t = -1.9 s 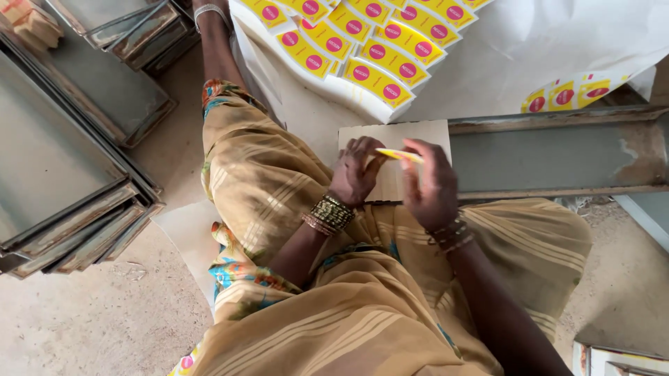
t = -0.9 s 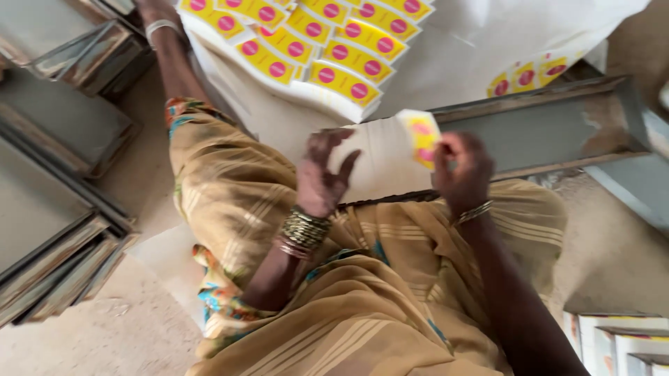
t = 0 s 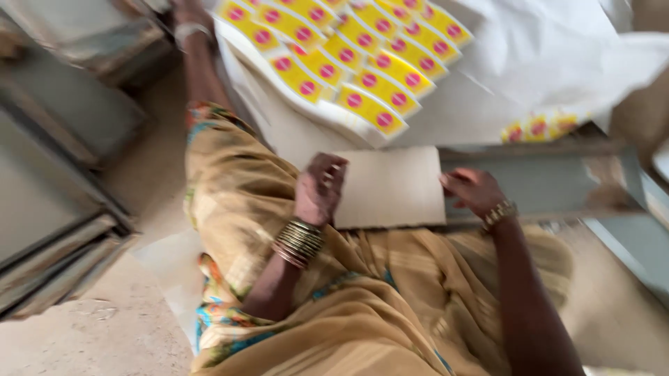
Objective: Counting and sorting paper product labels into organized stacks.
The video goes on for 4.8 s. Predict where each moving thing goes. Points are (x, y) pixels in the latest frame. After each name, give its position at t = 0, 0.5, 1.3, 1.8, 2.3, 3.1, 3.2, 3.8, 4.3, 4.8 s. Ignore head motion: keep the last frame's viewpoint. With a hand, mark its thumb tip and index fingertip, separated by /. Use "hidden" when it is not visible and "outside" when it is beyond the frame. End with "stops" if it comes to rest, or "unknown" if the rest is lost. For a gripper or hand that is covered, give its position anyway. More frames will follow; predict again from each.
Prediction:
bunch of yellow and pink labels: hidden outside outside outside outside (372, 2) (384, 76) (394, 231) (381, 214) (384, 216)
loose yellow and pink label: hidden hidden hidden outside outside (469, 85) (490, 143) (454, 260) (478, 243) (466, 271)
left hand: (344, 168)/(346, 163) (310, 103)/(307, 94) (294, 33)/(262, 12) (295, 33)/(265, 9) (301, 35)/(254, 11) (253, 60)/(330, 45) (259, 92)/(340, 74) (360, 211)/(359, 197) (351, 209)/(349, 205) (353, 212)/(350, 209)
right hand: (444, 180)/(445, 181) (420, 93)/(427, 95) outside outside outside (430, 20)/outside (450, 80)/(423, 37) (432, 202)/(423, 196) (454, 211)/(461, 211) (477, 275)/(493, 251)

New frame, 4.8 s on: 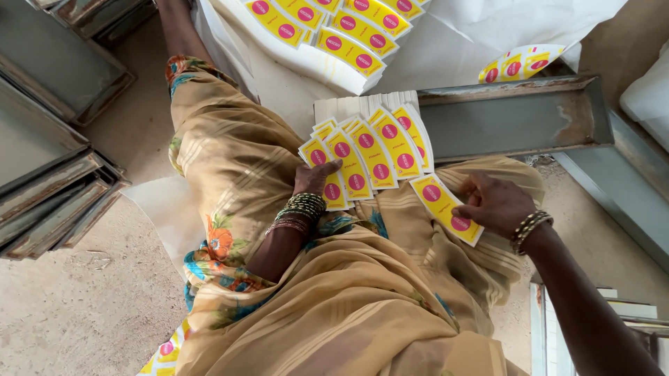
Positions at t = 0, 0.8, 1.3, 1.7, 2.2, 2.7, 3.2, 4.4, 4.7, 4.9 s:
bunch of yellow and pink labels: (368, 156) (367, 160) (361, 157) (365, 145) (371, 153) (366, 154) (365, 153) (414, 139) (353, 159) (349, 156)
loose yellow and pink label: (446, 209) (464, 184) (476, 185) (447, 151) (400, 142) hidden hidden hidden hidden hidden
left hand: (339, 162)/(336, 161) (332, 164)/(319, 164) (434, 194)/(447, 169) (407, 189)/(406, 154) (321, 158)/(284, 142) (323, 163)/(294, 153) (324, 151)/(298, 133) (318, 155)/(313, 148) (320, 148)/(329, 146) (301, 143)/(321, 133)
right hand: (456, 210)/(471, 189) (467, 164)/(454, 154) (486, 183)/(482, 151) (459, 143)/(445, 126) (418, 143)/(441, 127) (408, 143)/(409, 139) (395, 160)/(393, 152) (437, 137)/(437, 125) (366, 157)/(363, 146) (359, 151)/(366, 139)

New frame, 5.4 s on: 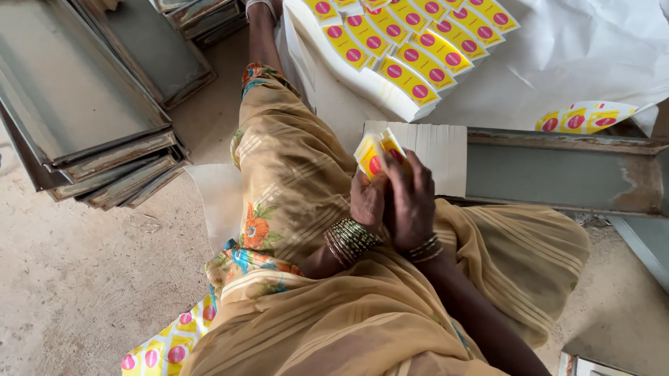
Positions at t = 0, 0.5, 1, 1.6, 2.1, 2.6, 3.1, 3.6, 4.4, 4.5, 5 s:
bunch of yellow and pink labels: (377, 155) (446, 166) (398, 155) (437, 161) (411, 176) (425, 185) (454, 161) (458, 163) (445, 167) (442, 173) (501, 162)
left hand: (384, 167)/(389, 158) (370, 153)/(374, 163) (395, 152)/(404, 157) (425, 159)/(427, 146) (399, 184)/(410, 173) (404, 178)/(412, 172) (444, 158)/(441, 148) (435, 159)/(438, 153) (418, 163)/(421, 157) (418, 169)/(422, 163) (398, 154)/(400, 131)
right hand: (387, 184)/(393, 154) (462, 158)/(471, 139) (407, 183)/(408, 175) (449, 170)/(452, 164) (433, 197)/(437, 173) (448, 203)/(455, 190) (467, 173)/(470, 167) (483, 180)/(485, 167) (476, 182)/(476, 172) (463, 184)/(465, 171) (513, 177)/(514, 179)

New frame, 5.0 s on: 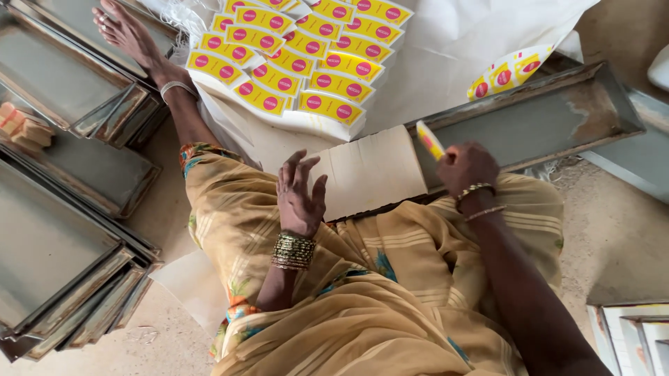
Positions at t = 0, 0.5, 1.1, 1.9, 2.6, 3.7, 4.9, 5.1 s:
bunch of yellow and pink labels: (431, 142) (423, 157) hidden hidden hidden hidden hidden hidden
thick stack of yellow labels: hidden outside outside (280, 17) (270, 12) (264, 9) outside (279, 37)
left hand: (324, 179)/(315, 158) (320, 184)/(313, 168) (309, 187)/(304, 172) (286, 74)/(262, 53) (283, 71)/(262, 51) (282, 70)/(259, 52) (279, 75)/(266, 57) (276, 68)/(265, 58)
right hand: (447, 152)/(450, 152) (417, 150)/(427, 150) (408, 148)/(429, 132) outside (280, 11)/outside outside (238, 9)/outside (326, 63)/(319, 43)

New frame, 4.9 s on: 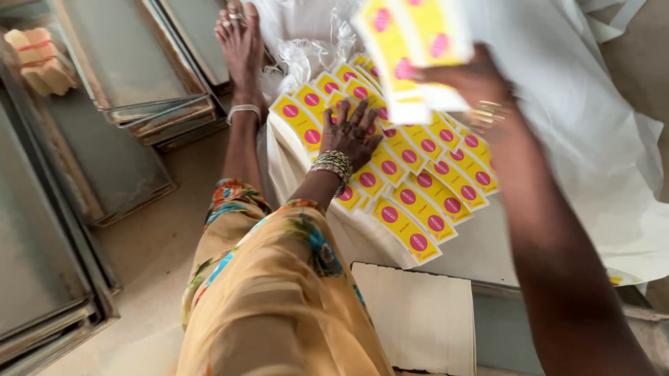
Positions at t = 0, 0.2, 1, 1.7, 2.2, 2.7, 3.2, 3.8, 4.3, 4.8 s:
thick stack of yellow labels: (416, 47) (504, 183) (506, 361) outside (514, 373) (522, 375) outside (495, 364) outside (504, 361)
left hand: (380, 137)/(373, 110) (392, 138)/(380, 117) (432, 293)/(432, 271) (392, 256)/(393, 245) (434, 290)/(435, 263) (418, 304)/(426, 266) (425, 314)/(424, 288) (408, 315)/(427, 276) (470, 343)/(481, 312) (414, 305)/(423, 277)
right hand: (412, 77)/(411, 57) (487, 196)/(479, 162) (456, 301)/(468, 286) (572, 326)/(554, 292) (448, 320)/(451, 306) (467, 325)/(489, 291) (466, 349)/(497, 316) (434, 337)/(475, 291) (457, 325)/(466, 303) (465, 322)/(475, 286)

